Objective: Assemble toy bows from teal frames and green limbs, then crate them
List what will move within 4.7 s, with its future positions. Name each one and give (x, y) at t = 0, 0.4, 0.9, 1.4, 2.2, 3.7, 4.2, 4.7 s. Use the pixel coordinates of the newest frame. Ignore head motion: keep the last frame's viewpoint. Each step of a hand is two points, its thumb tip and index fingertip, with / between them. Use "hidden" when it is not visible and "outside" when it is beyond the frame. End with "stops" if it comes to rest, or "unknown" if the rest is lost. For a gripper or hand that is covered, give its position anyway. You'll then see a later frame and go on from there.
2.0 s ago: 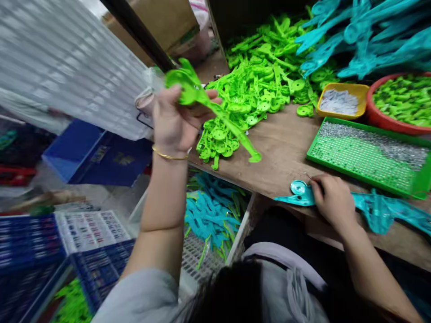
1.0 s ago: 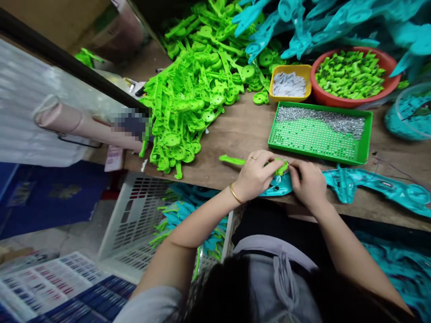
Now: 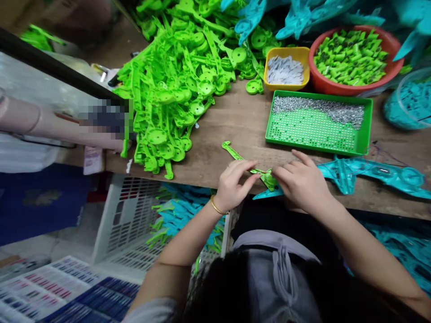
green bow limb half: (251, 167) (243, 164) (238, 163) (240, 162) (244, 160) (250, 166) stops
left hand: (258, 177)/(259, 166) (238, 179)/(242, 174) (228, 157)/(231, 159) (233, 154)/(234, 157) (236, 164)/(240, 156) (246, 161)/(247, 162) stops
right hand: (278, 174)/(276, 178) (259, 174)/(263, 177) (247, 176)/(245, 171) (247, 175)/(245, 171) (253, 173)/(250, 171) (257, 169)/(260, 171) (257, 166)/(261, 170) (255, 170)/(257, 173)

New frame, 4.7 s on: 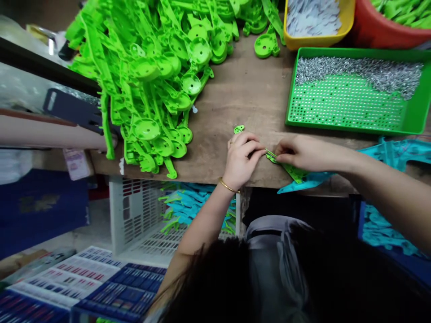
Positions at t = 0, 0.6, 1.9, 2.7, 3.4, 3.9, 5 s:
teal bow frame: (392, 155) (392, 155) (398, 157) (395, 154) (391, 152) (372, 149) (395, 157)
green bow limb half: (270, 156) (270, 160) (271, 159) (267, 156) (269, 155) (268, 152) (277, 151)
left hand: (266, 148)/(264, 150) (262, 152)/(260, 153) (278, 175)/(284, 172) (329, 186)/(322, 163) (326, 186)/(320, 165) (320, 178)/(321, 162) unknown
right hand: (276, 159)/(277, 162) (292, 169)/(291, 168) (299, 166)/(298, 168) (326, 164)/(318, 164) (357, 154)/(353, 155) (359, 152)/(352, 155) outside

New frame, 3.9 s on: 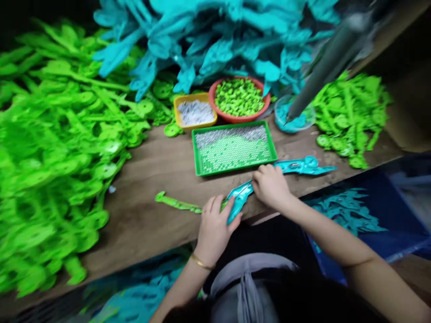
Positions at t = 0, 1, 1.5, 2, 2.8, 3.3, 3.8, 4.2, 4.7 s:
teal bow frame: (267, 175) (277, 176) stops
green bow limb half: (189, 206) (193, 204) (196, 202) (200, 204) (186, 201) (192, 205) (197, 207) (199, 207) (176, 212)
translucent gray blade insert: hidden hidden hidden (269, 162) (182, 208) (193, 213) (197, 215) (195, 214) (173, 220)
right hand: (256, 181)/(257, 183) (312, 44)/(316, 38) unknown

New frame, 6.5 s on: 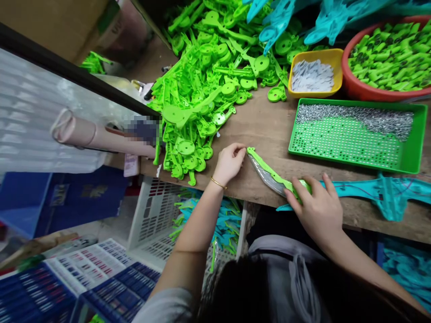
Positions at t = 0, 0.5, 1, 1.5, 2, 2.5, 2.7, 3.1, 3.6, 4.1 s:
translucent gray blade insert: (269, 181) (268, 182) (274, 186) (259, 175) hidden hidden hidden (262, 180) hidden hidden
green bow limb cover half: (276, 176) (275, 175) (274, 170) (272, 165) (267, 162) (258, 157) (255, 157) (268, 169) (264, 166) (270, 161)
left hand: (244, 150)/(246, 150) (253, 152)/(248, 153) (271, 170)/(259, 161) (277, 177)/(262, 169) (258, 161)/(251, 158) (253, 156)/(246, 157) (251, 156)/(246, 157) (243, 151)/(241, 151) (269, 184)/(263, 177) (266, 180)/(262, 171)
right hand: (287, 191)/(293, 180) (286, 192)/(291, 184) (287, 193)/(295, 178) (270, 183)/(285, 184) (259, 174)/(272, 179) (252, 165)/(259, 170) (249, 166)/(255, 169) (264, 178)/(273, 182) (271, 186)/(270, 187) (271, 192)/(272, 187)

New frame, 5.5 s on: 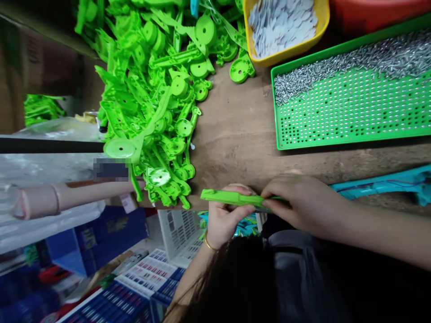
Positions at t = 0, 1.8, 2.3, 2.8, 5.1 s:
green bow limb cover half: (244, 199) (254, 169) stops
left hand: (255, 206)/(249, 195) outside unknown
right hand: (266, 204)/(268, 205) outside outside unknown

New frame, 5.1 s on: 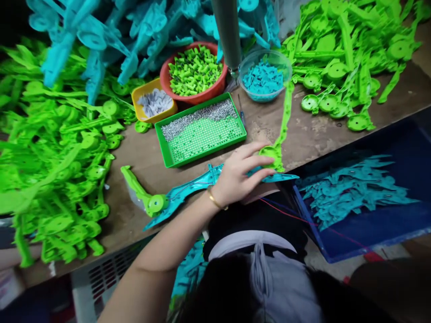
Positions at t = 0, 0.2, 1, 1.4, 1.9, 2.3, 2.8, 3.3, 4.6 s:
green bow limb half: (282, 135) (278, 145) (279, 142) (279, 142) (279, 142) (280, 134) (278, 134) (279, 134) (279, 141)
thin red and black wires: hidden (288, 207) (293, 152) (294, 139) (279, 129) (280, 129) (279, 129) (279, 129) (279, 144)
left hand: (271, 174)/(274, 167) (274, 172)/(272, 154) (295, 156)/(288, 157) (284, 143)/(279, 144) (269, 135)/(270, 137) (280, 142)/(280, 143) stops

